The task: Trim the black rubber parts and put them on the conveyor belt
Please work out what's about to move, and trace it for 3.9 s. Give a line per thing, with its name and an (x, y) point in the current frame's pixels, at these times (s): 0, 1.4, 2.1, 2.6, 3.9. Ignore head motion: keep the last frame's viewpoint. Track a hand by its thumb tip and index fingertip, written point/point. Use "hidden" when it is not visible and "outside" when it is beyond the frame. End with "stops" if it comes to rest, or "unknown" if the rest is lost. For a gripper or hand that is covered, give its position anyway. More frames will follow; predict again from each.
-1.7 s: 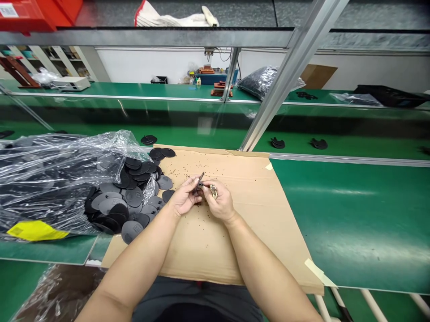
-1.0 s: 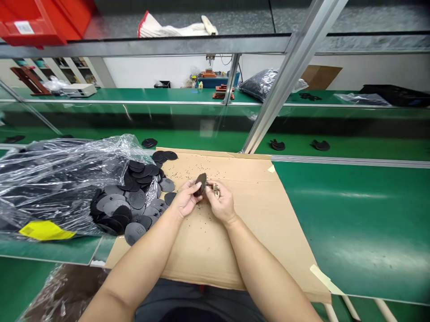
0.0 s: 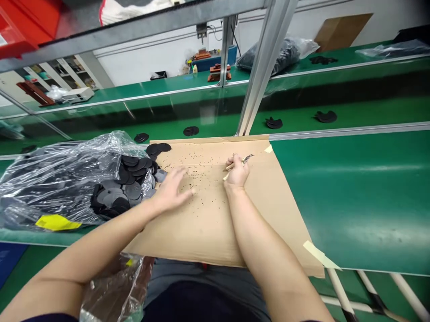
small cutters with cream handles: (242, 163) (250, 163) (246, 164) (245, 161) (191, 186)
left hand: (193, 192)/(188, 171) (230, 203)/(223, 182) (213, 233)/(208, 196) (196, 164)/(189, 154) (200, 189)/(198, 174)
right hand: (236, 153)/(235, 156) (249, 151)/(246, 155) (244, 153)/(243, 155) (242, 153)/(241, 155) (187, 190)/(186, 189)

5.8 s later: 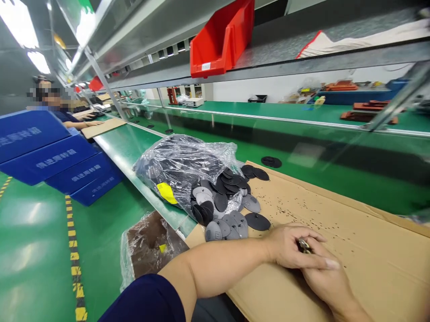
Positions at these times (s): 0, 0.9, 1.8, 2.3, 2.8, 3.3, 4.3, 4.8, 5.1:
left hand: (336, 272)/(325, 242) (330, 268)/(329, 247) stops

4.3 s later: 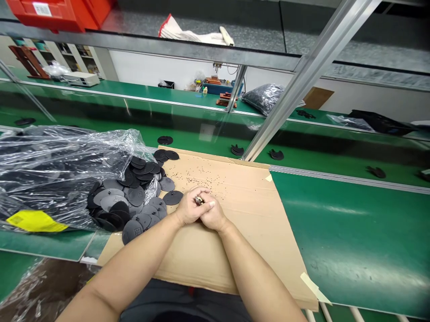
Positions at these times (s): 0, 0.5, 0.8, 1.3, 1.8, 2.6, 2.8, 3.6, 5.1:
small cutters with cream handles: (199, 199) (199, 200) (199, 200) (225, 189) (230, 191) (223, 187) (221, 186) (201, 197) (207, 194)
black rubber part: (236, 150) (236, 150) (236, 150) (236, 150) (236, 150) (251, 161) (211, 189) (178, 191) (195, 189)
left hand: (212, 204)/(211, 192) (211, 204)/(211, 193) (211, 204)/(211, 192) (206, 182)/(204, 177) (229, 148)/(224, 146) (208, 149)/(206, 151) (191, 174)/(185, 177) (184, 177)/(183, 175) (190, 186)/(183, 174)
right hand: (196, 205)/(195, 204) (196, 206)/(195, 204) (196, 205)/(195, 204) (217, 186)/(215, 188) (225, 186)/(223, 187) unknown

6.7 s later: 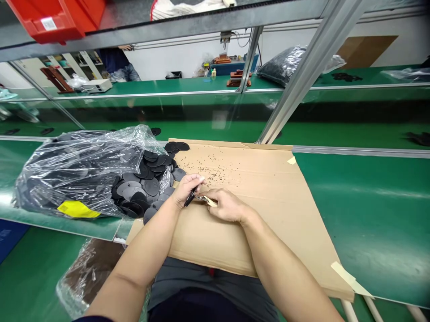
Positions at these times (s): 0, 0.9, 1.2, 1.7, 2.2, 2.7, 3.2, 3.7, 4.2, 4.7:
small cutters with cream handles: hidden (209, 202) (201, 192) (190, 178) (191, 182) (219, 178) (220, 172) (217, 174) (217, 177) (219, 178)
black rubber part: (191, 195) (193, 198) (192, 190) (167, 166) (167, 165) (205, 184) (193, 172) (197, 173) (199, 175) (201, 174)
flat black oval rubber disc: (179, 197) (179, 197) (179, 197) (179, 197) (184, 192) (202, 178) (204, 173) stops
left hand: (203, 177)/(204, 183) (208, 181)/(205, 183) (196, 168)/(202, 174) (156, 159)/(165, 162) (172, 161)/(169, 161) (205, 174)/(208, 174) (202, 175)/(195, 166) (202, 175)/(200, 168) stops

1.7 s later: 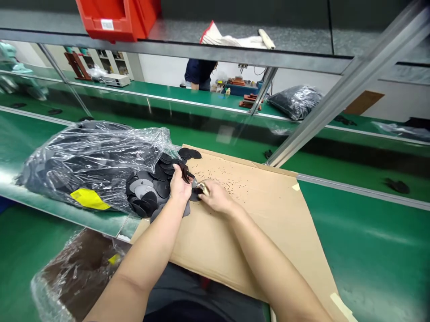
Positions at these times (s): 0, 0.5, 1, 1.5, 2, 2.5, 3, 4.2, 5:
small cutters with cream handles: (202, 187) (203, 191) (235, 192) (234, 187) (230, 188) (231, 190) (233, 192) (227, 195) (232, 195)
black rubber part: (184, 171) (186, 171) (215, 195) (202, 181) (205, 183) (208, 185) (208, 185) (208, 189) (204, 185)
flat black oval rubber disc: (196, 193) (204, 201) (222, 191) (218, 186) (215, 187) (216, 188) (217, 188) (211, 189) (208, 186)
left hand: (175, 162)/(182, 167) (191, 167)/(185, 166) (221, 186)/(221, 186) (218, 186)/(210, 176) (219, 186)/(215, 179) (221, 187)/(218, 181) (222, 188)/(218, 181) (215, 183)/(218, 186) (216, 188)/(208, 175)
right hand: (202, 195)/(201, 190) (209, 194)/(203, 194) (227, 188)/(227, 185) (224, 186)/(224, 186) (221, 188)/(220, 185) (221, 189)/(220, 189) (223, 187)/(222, 188) (221, 192)/(218, 187) (222, 191)/(220, 186)

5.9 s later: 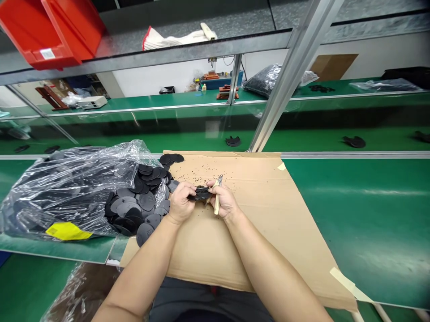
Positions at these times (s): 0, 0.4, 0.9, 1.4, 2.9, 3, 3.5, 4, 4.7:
small cutters with cream handles: (218, 191) (218, 190) (222, 189) (221, 189) (225, 174) (231, 178) (215, 187) stops
black rubber part: (200, 193) (197, 189) (186, 166) (179, 146) stops
black rubber part: (232, 141) (232, 141) (232, 141) (232, 141) (186, 178) (190, 179) (194, 183) stops
flat black oval rubber disc: (201, 193) (197, 189) (187, 166) (179, 146) stops
left hand: (196, 196)/(196, 197) (197, 190)/(192, 191) (189, 162)/(187, 156) (217, 138)/(210, 134) (186, 175)/(186, 173) (186, 174)/(189, 171) (194, 181)/(194, 182) stops
right hand: (209, 190)/(210, 184) (210, 186)/(209, 180) (216, 181)/(215, 178) (218, 181)/(216, 179) (214, 177)/(216, 172) (218, 178)/(221, 169) (210, 190)/(212, 181) (211, 191)/(212, 182) (215, 192)/(211, 185)

